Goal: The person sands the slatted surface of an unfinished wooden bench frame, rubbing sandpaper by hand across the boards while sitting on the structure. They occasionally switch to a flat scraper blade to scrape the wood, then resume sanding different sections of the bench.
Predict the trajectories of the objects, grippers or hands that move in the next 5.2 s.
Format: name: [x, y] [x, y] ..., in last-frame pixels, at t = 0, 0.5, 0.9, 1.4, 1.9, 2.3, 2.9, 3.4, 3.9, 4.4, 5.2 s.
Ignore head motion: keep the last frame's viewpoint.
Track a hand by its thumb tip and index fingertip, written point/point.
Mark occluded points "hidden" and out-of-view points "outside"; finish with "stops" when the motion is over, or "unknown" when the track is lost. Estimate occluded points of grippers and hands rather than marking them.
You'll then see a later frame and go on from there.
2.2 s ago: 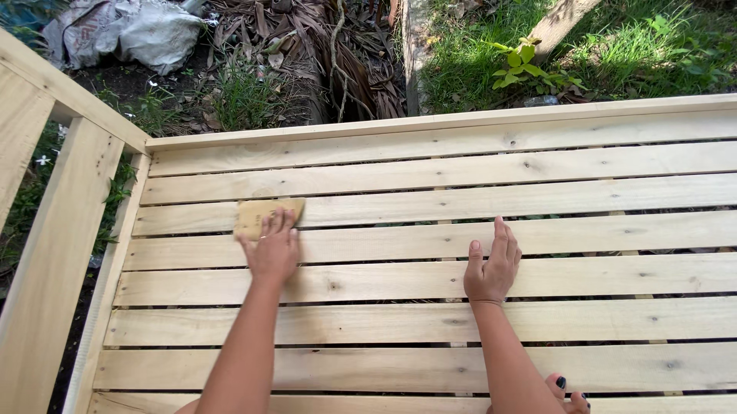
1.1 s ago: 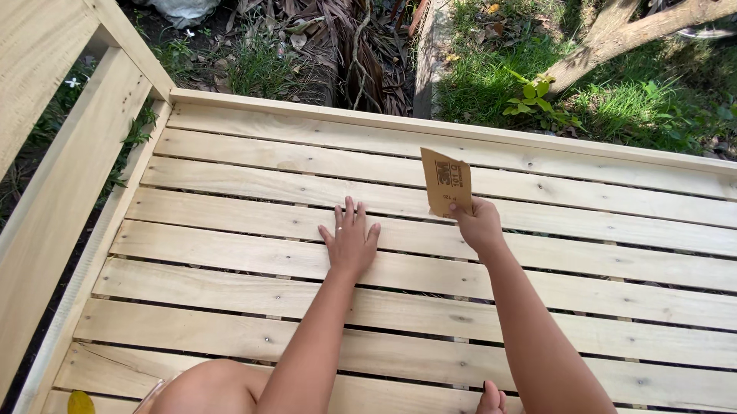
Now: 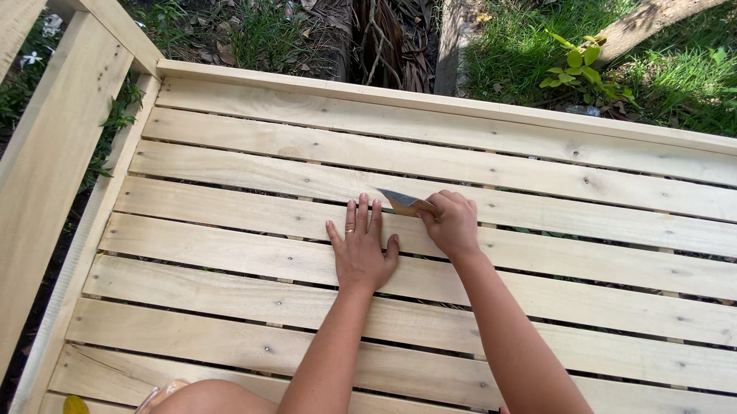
sandpaper sheet, black with tan backing: [409, 204] [395, 212] [448, 217] [430, 215] [364, 205] [436, 216] [436, 210] [423, 207] [362, 200] [379, 199] [356, 146]
left hand: [393, 237]/[375, 201] [394, 238]/[367, 203] [391, 237]/[350, 204] stops
right hand: [424, 213]/[428, 211] [426, 220]/[423, 214] [467, 224]/[468, 218] [457, 222]/[454, 215] [400, 212]/[398, 210] [459, 219]/[459, 211] [452, 221]/[463, 214] [437, 218]/[449, 210] [390, 216]/[397, 209] [397, 215]/[409, 205] [383, 245]/[397, 202]

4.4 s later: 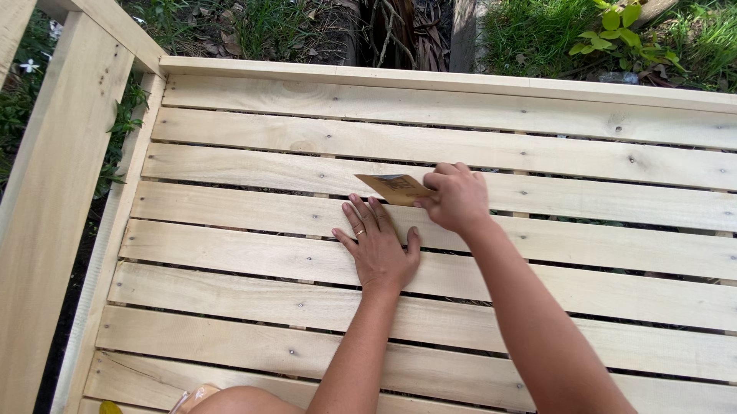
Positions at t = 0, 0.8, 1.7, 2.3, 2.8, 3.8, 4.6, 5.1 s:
sandpaper sheet, black with tan backing: [397, 189] [371, 134] [420, 180] [345, 178] [348, 179] [346, 177] [348, 179] [305, 161]
left hand: [411, 231]/[366, 202] [375, 164]/[363, 140] [432, 201]/[439, 168] [363, 196]/[362, 165] [365, 196]/[363, 165] [363, 197]/[360, 167] [367, 197]/[363, 166] [334, 170]/[319, 140]
right hand: [417, 204]/[430, 193] [404, 237]/[416, 192] [514, 214]/[538, 195] [480, 209]/[502, 188] [481, 209]/[504, 188] [482, 211]/[503, 189] [462, 215]/[481, 186] [469, 211]/[483, 186]

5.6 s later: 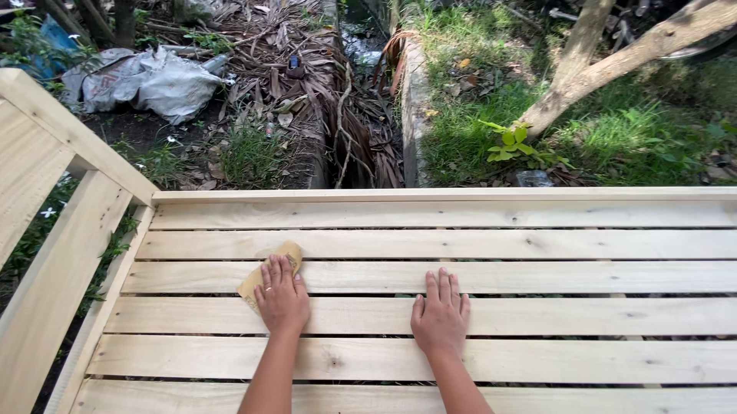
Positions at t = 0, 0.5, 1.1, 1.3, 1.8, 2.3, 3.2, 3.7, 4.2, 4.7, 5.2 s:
sandpaper sheet, black with tan backing: [269, 274] [435, 278] [594, 265] [688, 277] [703, 274] [581, 286] [526, 221] [292, 249] [448, 227] [277, 256] [548, 228]
left hand: [297, 271]/[281, 248] [429, 261]/[433, 274] [581, 227]/[572, 235] [670, 236]/[646, 250] [685, 230]/[641, 263] [566, 253]/[538, 275] [275, 257]/[261, 251] [233, 293]/[200, 281] stops
right hand: [421, 298]/[432, 273] [456, 269]/[453, 259] [591, 270]/[570, 272] [678, 272]/[651, 268] [679, 269]/[663, 275] [555, 283]/[553, 283] [518, 227]/[517, 234] [302, 261]/[300, 232] [456, 240]/[454, 219] [293, 263]/[278, 240] [537, 246]/[547, 230]

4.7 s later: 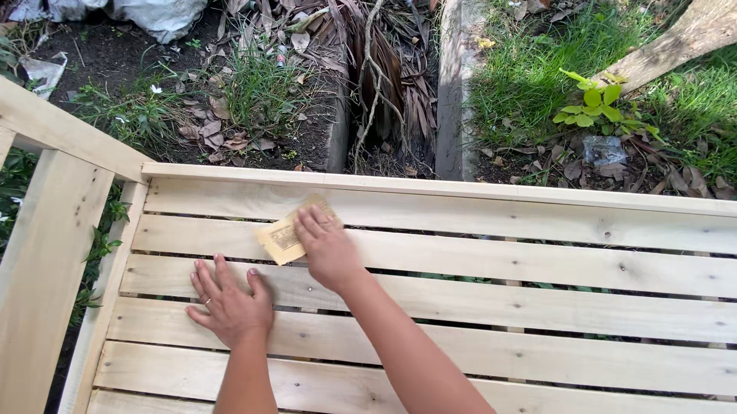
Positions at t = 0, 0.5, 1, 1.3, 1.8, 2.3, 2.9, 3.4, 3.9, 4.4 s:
sandpaper sheet, black with tan backing: [296, 232] [618, 223] [397, 225] [618, 214] [325, 248] [375, 235] [398, 192] [356, 208] [344, 226] [348, 226]
left hand: [253, 271]/[216, 255] [253, 269]/[215, 253] [247, 270]/[209, 253] [247, 267]/[211, 250] [252, 268]/[214, 251] [259, 268]/[220, 250] [267, 266]/[227, 249] stops
right hand: [314, 241]/[296, 214] [600, 242]/[616, 223] [411, 246]/[397, 223] [607, 222]/[624, 209] [342, 264]/[324, 238] [383, 255]/[377, 224] [404, 203]/[413, 216] [375, 222]/[378, 218] [375, 232]/[357, 221] [379, 232]/[362, 222]

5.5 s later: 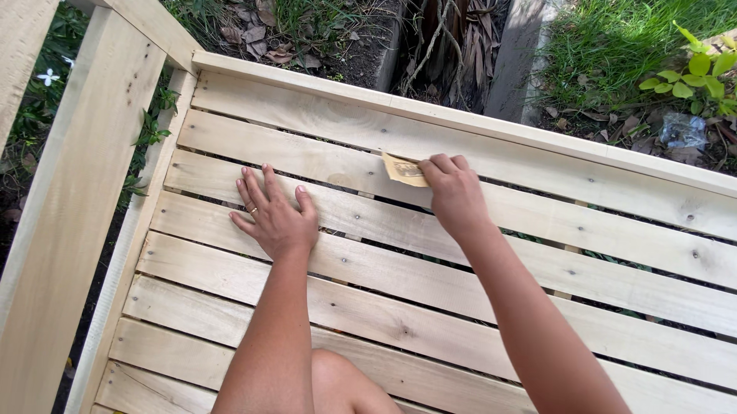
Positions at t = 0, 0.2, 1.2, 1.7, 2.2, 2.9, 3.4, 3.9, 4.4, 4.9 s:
sandpaper sheet, black with tan backing: [407, 170] [401, 171] [380, 171] [389, 176] [408, 178] [458, 183] [469, 185] [453, 182] [495, 182] [514, 154]
left hand: [300, 191]/[262, 164] [299, 192]/[262, 165] [294, 192]/[258, 165] [286, 189]/[249, 164] [282, 190]/[247, 164] [285, 188]/[248, 163] [284, 190]/[247, 164] [286, 188]/[249, 163] [357, 207]/[340, 167] [362, 204]/[347, 166]
right hand: [439, 183]/[421, 165] [430, 182]/[416, 168] [410, 180]/[402, 162] [416, 183]/[412, 173] [437, 186]/[432, 180] [485, 194]/[476, 184] [492, 195]/[483, 187] [478, 192]/[468, 186] [516, 208]/[506, 183] [532, 174]/[520, 159]

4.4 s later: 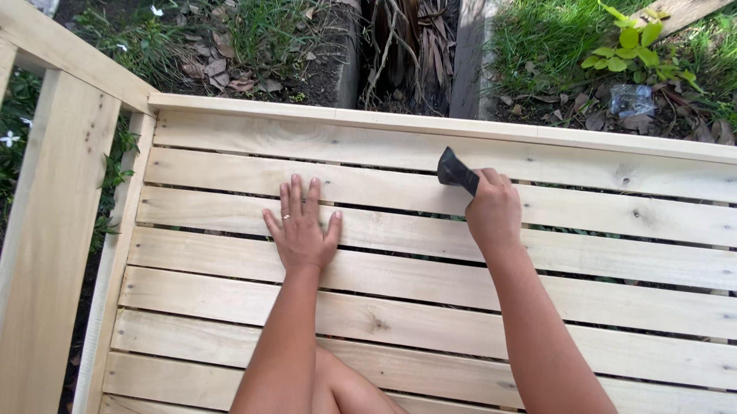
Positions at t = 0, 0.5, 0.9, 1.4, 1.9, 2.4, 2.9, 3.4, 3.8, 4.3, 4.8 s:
sandpaper sheet, black with tan backing: [457, 173] [469, 144] [441, 167] [440, 180] [402, 177] [399, 182] [401, 182] [402, 179] [372, 181] [344, 178] [350, 174]
right hand: [481, 194]/[468, 172] [489, 159]/[476, 148] [475, 185]/[457, 172] [458, 189]/[445, 176] [430, 187]/[418, 174] [425, 188]/[416, 172] [425, 187]/[418, 171] [423, 186]/[415, 170] [401, 186]/[395, 172] [374, 185]/[366, 168] [379, 183]/[374, 171]

